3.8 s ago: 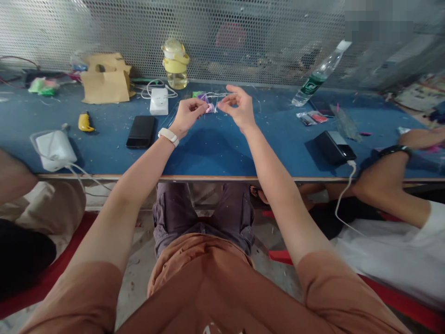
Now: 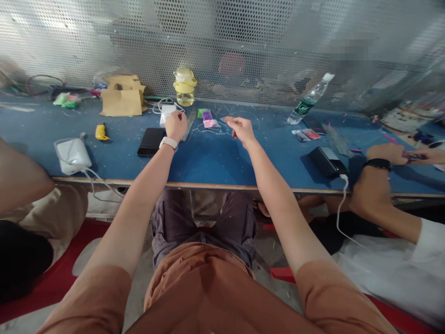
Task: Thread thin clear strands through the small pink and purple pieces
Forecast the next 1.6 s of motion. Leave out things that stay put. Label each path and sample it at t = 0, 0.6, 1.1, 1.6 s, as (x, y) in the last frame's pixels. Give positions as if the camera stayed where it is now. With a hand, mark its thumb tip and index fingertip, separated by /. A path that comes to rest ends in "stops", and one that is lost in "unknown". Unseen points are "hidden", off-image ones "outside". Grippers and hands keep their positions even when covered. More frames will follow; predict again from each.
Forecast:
loop of thin clear strands: (215, 130) (219, 134) (227, 131) (224, 136)
left hand: (184, 114)/(188, 118) (186, 126)/(185, 126) (184, 129)/(185, 129) (182, 128)/(182, 129)
right hand: (225, 119)/(227, 125) (230, 125)/(227, 126) (236, 126)/(236, 121) (230, 122)/(230, 124)

